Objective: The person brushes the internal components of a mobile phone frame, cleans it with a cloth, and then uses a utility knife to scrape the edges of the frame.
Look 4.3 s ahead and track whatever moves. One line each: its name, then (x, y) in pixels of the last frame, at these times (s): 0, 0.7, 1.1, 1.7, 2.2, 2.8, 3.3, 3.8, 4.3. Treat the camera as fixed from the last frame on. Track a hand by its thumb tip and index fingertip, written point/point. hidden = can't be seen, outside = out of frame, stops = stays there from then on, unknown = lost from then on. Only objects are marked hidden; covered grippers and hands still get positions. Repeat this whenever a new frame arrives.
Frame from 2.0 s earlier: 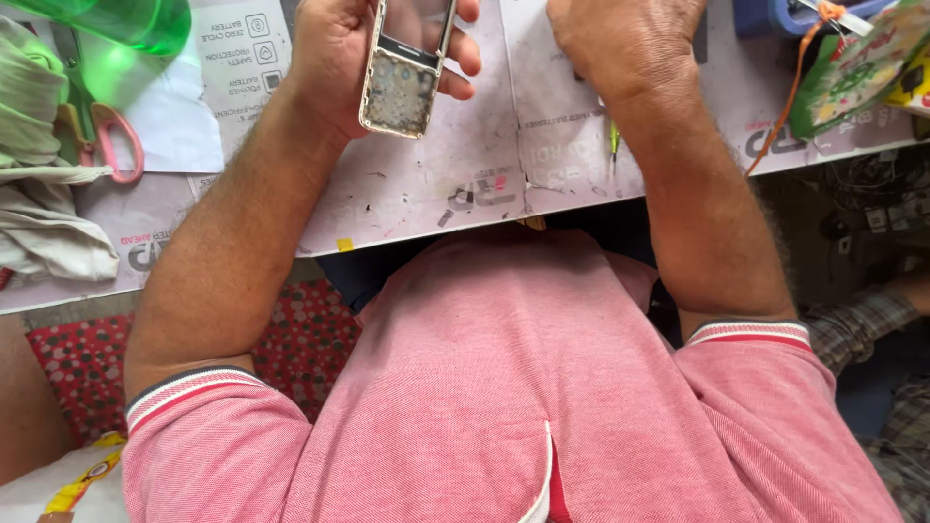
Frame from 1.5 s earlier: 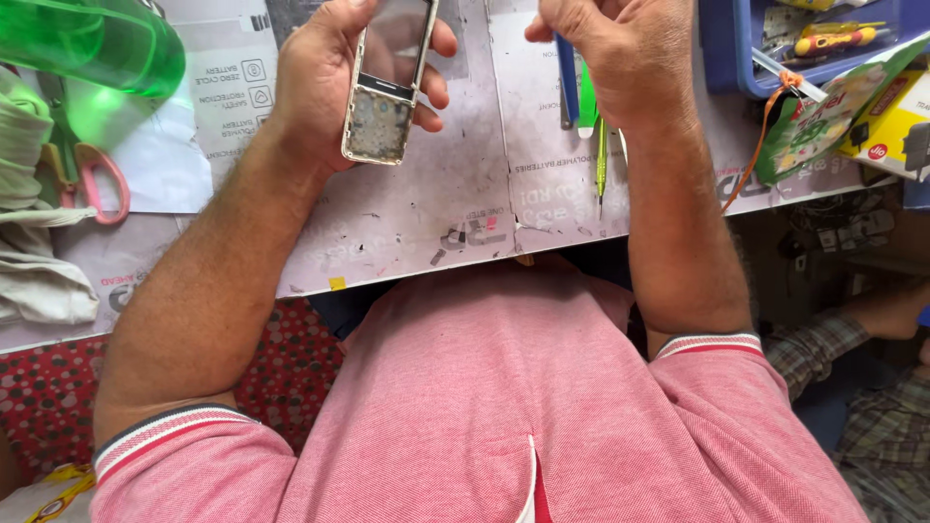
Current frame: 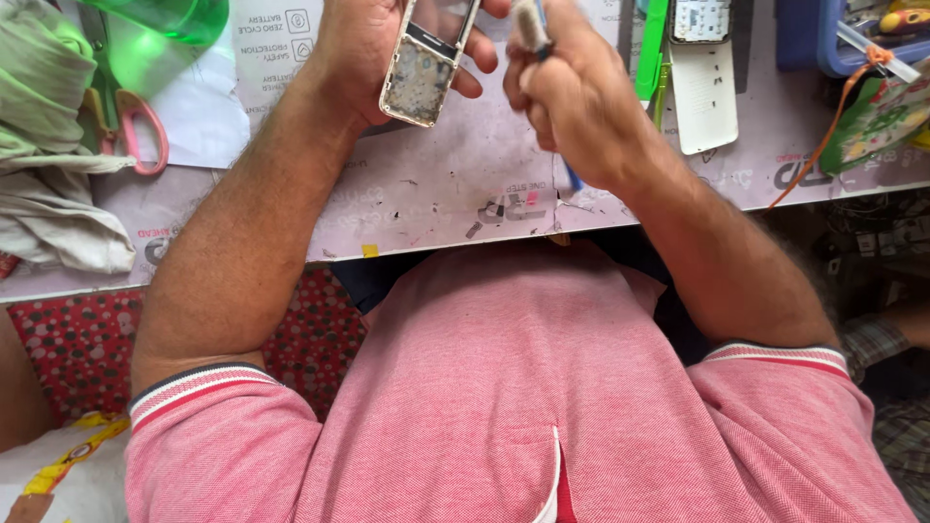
white mobile phone frame: (433, 36) (445, 61) (457, 33) (453, 19) (451, 28) (455, 28) (452, 25) (447, 44) (438, 50)
blue toothbrush: (549, 90) (557, 79) (574, 58) (567, 64) (560, 68) (559, 74) (557, 74) (550, 85) (535, 77)
left hand: outside outside/(495, 13) outside outside outside outside outside outside outside/(478, 4)
right hand: (528, 63)/(518, 61) (568, 16)/(534, 87) outside/(535, 43) outside/(534, 68) (555, 2)/(535, 84) (544, 25)/(537, 90) (547, 23)/(535, 83) (544, 43)/(522, 85) (493, 75)/(477, 44)

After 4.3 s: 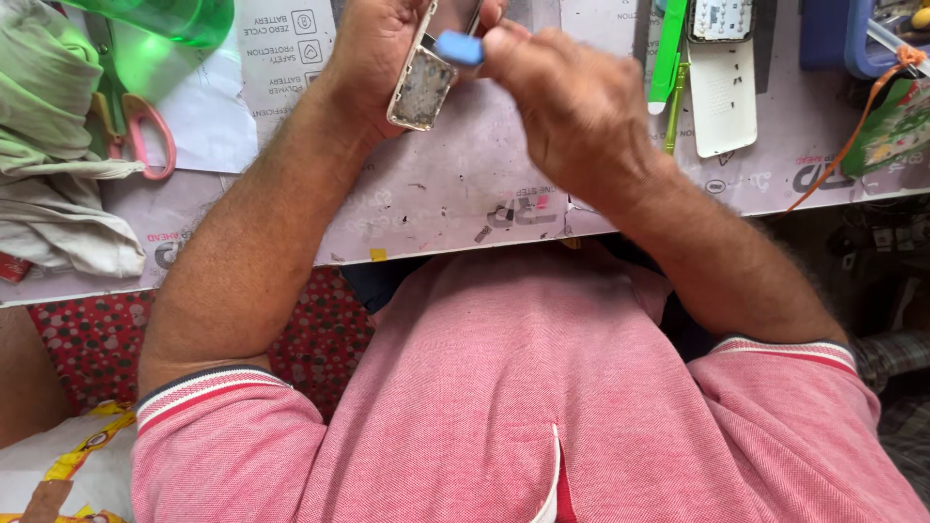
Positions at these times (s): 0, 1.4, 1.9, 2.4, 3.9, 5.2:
white mobile phone frame: (440, 44) (457, 94) (464, 96) (413, 22) (448, 68) (463, 93)
blue toothbrush: (541, 73) (546, 81) (550, 131) (544, 93) (576, 59) (576, 59)
green utility knife: (670, 46) (670, 46) (670, 46) (670, 46) (595, 71) (521, 117)
left hand: outside (479, 32)/(507, 53) (481, 24)/(505, 58) outside outside/(484, 37) (490, 22)/(513, 45)
right hand: (496, 71)/(478, 40) (502, 92)/(476, 81) (520, 123)/(505, 97) (506, 91)/(520, 47) (553, 83)/(579, 60) (513, 153)/(506, 106)

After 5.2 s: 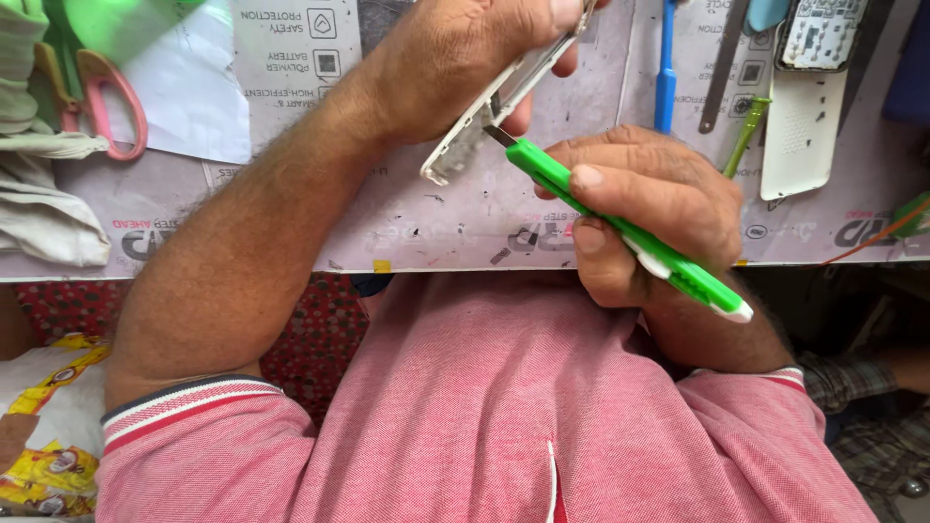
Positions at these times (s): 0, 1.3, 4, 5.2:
white mobile phone frame: (509, 90) (505, 78) (495, 52) (501, 60)
green utility knife: (622, 225) (645, 192) (575, 215) (608, 191)
left hand: (568, 9)/(583, 31) outside/(551, 14) outside/(514, 19) outside/(520, 17)
right hand: (573, 212)/(586, 170) (601, 164)/(600, 135) (537, 185)/(541, 165) (561, 168)/(574, 147)

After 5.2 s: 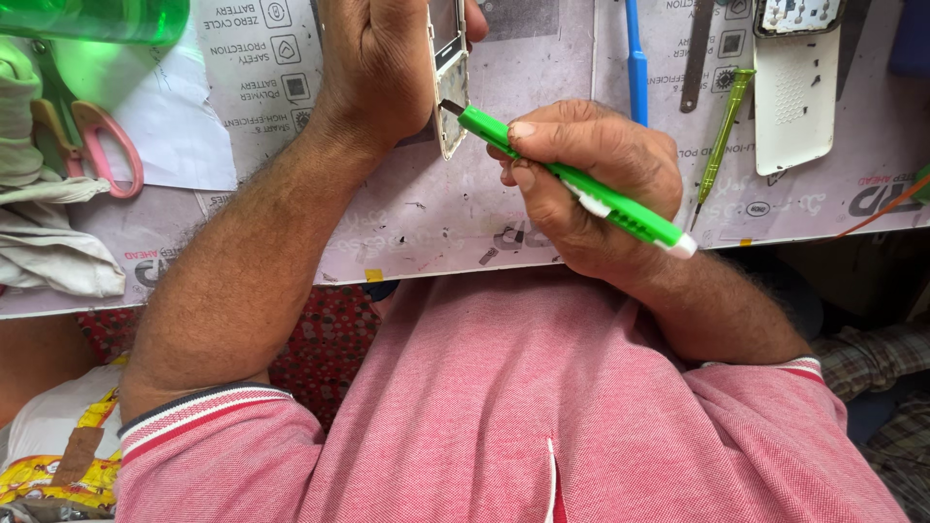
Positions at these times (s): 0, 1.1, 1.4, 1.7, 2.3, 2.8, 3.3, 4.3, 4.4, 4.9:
white mobile phone frame: (449, 58) (452, 64) (448, 60) (454, 65) (458, 71) (459, 71) (460, 73) (451, 60) (452, 58) (455, 81)
green utility knife: (573, 180) (578, 182) (582, 192) (592, 177) (567, 165) (568, 163) (593, 158) (610, 146) (622, 136) (641, 134)
left hand: outside/(470, 11) outside/(469, 14) outside/(469, 16) outside outside outside outside outside outside outside
right hand: (521, 161)/(526, 139) (527, 162)/(535, 140) (530, 170)/(532, 151) (542, 157)/(561, 125) (519, 149)/(531, 117) (520, 149)/(531, 117) (539, 133)/(548, 105) (559, 122)/(569, 93) (569, 118)/(582, 85) (589, 121)/(619, 76)

